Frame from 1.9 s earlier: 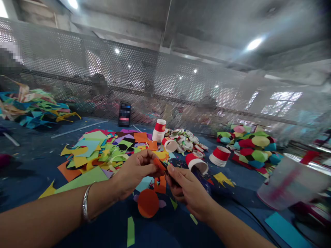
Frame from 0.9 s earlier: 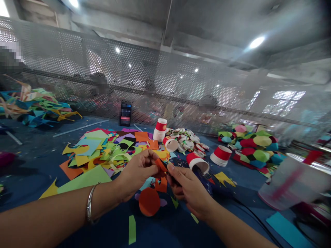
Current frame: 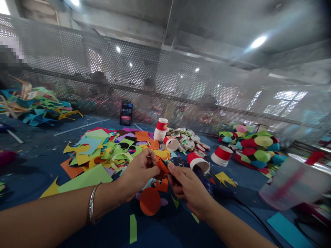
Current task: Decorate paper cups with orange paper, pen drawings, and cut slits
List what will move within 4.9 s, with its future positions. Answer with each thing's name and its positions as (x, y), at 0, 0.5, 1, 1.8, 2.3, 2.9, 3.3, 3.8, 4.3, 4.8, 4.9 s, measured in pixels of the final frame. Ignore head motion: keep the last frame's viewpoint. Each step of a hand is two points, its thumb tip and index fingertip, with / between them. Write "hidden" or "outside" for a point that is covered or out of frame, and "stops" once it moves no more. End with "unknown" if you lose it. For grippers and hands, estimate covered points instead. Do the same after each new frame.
small black thread snips: (170, 173) (170, 168) (173, 170) (175, 167) (177, 168) (178, 168) (180, 168) (180, 169) (178, 169) (178, 172) (177, 174)
left hand: (163, 170)/(156, 161) (161, 169)/(155, 161) (159, 172)/(156, 162) (166, 167)/(162, 168) (167, 163)/(161, 165) (163, 162)/(163, 159) (164, 163)/(162, 163) (168, 166)/(168, 171) (170, 173)/(167, 169) (164, 167)/(159, 163) (163, 167)/(159, 163)
right hand: (170, 161)/(172, 182) (172, 160)/(174, 179) (163, 171)/(167, 176) (165, 171)/(167, 176) (168, 168)/(170, 176) (169, 169)/(172, 174) (170, 168)/(173, 173) (170, 169)/(172, 174) (169, 169)/(171, 176) (169, 172)/(168, 170) (168, 176)/(166, 170)

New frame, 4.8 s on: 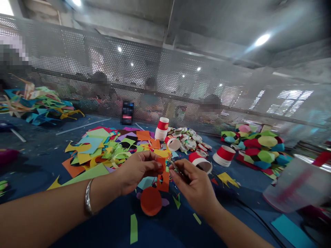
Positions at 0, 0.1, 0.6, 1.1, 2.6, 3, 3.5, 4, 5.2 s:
small orange paper piece: (161, 164) (160, 165) (163, 168) (169, 167) (171, 169) (168, 169) (167, 168) (169, 168) (169, 171)
left hand: (165, 166)/(160, 163) (164, 167)/(160, 163) (166, 171)/(163, 167) (171, 175)/(169, 170) (170, 170)/(167, 170) (171, 172)/(168, 170) (163, 173)/(167, 169) (162, 171)/(168, 170) (169, 169)/(169, 170)

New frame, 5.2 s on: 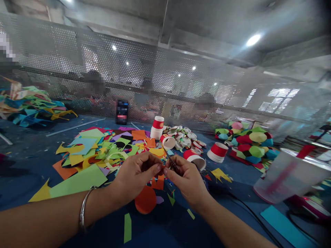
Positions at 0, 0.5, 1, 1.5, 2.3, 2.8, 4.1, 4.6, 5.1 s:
small black thread snips: (173, 165) (172, 168) (170, 172) (170, 172) (172, 170) stops
left hand: (162, 167)/(163, 167) (163, 162)/(159, 164) (162, 165)/(158, 166) (162, 168)/(158, 166) (167, 175)/(161, 166) (165, 176)/(163, 167) (160, 172)/(158, 169) (164, 171)/(159, 168) (164, 171)/(160, 173)
right hand: (163, 169)/(166, 170) (163, 170)/(165, 167) (163, 174)/(161, 170) (164, 175)/(161, 169) (168, 173)/(164, 170) (167, 170)/(164, 170) stops

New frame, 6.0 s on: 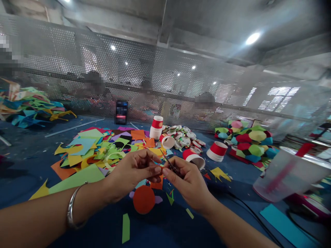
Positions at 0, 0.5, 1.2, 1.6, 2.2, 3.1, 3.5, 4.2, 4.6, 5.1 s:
small black thread snips: (172, 167) (171, 162) (168, 159) (163, 161) (162, 164) (162, 163) (161, 165) (161, 168) stops
small orange paper piece: (160, 167) (159, 168) (157, 164) (151, 153) (150, 153) (152, 155) (151, 155) (154, 161) (154, 163) (154, 165)
left hand: (163, 169)/(160, 163) (160, 176)/(163, 167) (158, 165)/(158, 162) (151, 155)/(153, 153) (150, 156)/(151, 154) (150, 155)/(150, 154) (151, 157)/(151, 157) (152, 165)/(154, 164) (153, 166)/(154, 164) (153, 168)/(155, 167)
right hand: (163, 169)/(165, 174) (164, 166)/(166, 171) (164, 164)/(164, 171) (167, 161)/(163, 175) (165, 163)/(162, 179) (165, 162)/(161, 178) (163, 163)/(161, 179) (163, 163)/(166, 183) stops

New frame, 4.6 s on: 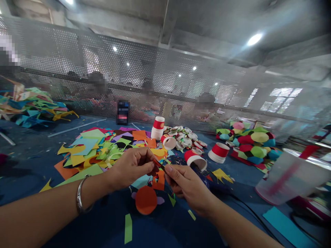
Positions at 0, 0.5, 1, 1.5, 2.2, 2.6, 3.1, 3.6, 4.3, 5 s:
small black thread snips: (163, 169) (162, 170) (169, 160) (171, 162) (172, 163) (170, 159) (174, 165) (172, 173) (166, 160) (165, 164)
small orange paper piece: (157, 163) (156, 166) (157, 164) (162, 171) (164, 169) (164, 167) (164, 167) (164, 172) (152, 150) (153, 151)
left hand: (155, 167)/(156, 165) (155, 169)/(157, 168) (157, 167)/(157, 167) (159, 172)/(165, 173) (160, 180)/(167, 179) (163, 168)/(162, 168) (164, 168)/(160, 166) (160, 173)/(161, 174) (152, 151)/(151, 151) (154, 153)/(152, 152)
right hand: (165, 164)/(171, 183) (163, 165)/(170, 184) (167, 163)/(172, 174) (166, 166)/(167, 171) (164, 166)/(169, 173) (166, 163)/(167, 168) (164, 168)/(164, 169) (163, 176)/(165, 178) (169, 160)/(164, 175) (168, 161)/(163, 177)

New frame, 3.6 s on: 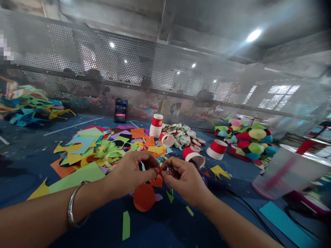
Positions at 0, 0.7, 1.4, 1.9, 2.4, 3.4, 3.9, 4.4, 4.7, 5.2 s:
small black thread snips: (170, 170) (164, 157) (163, 161) (166, 160) (165, 160) (167, 169) (168, 173) (168, 162) (166, 166) (168, 169)
small orange paper piece: (161, 169) (150, 147) (151, 149) (159, 156) (159, 156) (150, 155) (150, 167) (158, 165) (158, 169) (159, 170)
left hand: (158, 170)/(158, 172) (150, 149)/(149, 149) (151, 150)/(150, 149) (159, 158)/(157, 158) (158, 157)/(158, 157) (152, 156)/(149, 154) (145, 169)/(149, 167) (157, 168)/(160, 167) (157, 173)/(156, 161) (158, 172)/(156, 167)
right hand: (161, 173)/(163, 175) (167, 157)/(161, 172) (166, 158)/(161, 174) (168, 156)/(163, 175) (167, 157)/(169, 176) (166, 156)/(168, 170) (157, 172)/(166, 179) (158, 168)/(163, 169) (157, 173)/(156, 166) (156, 177)/(158, 172)

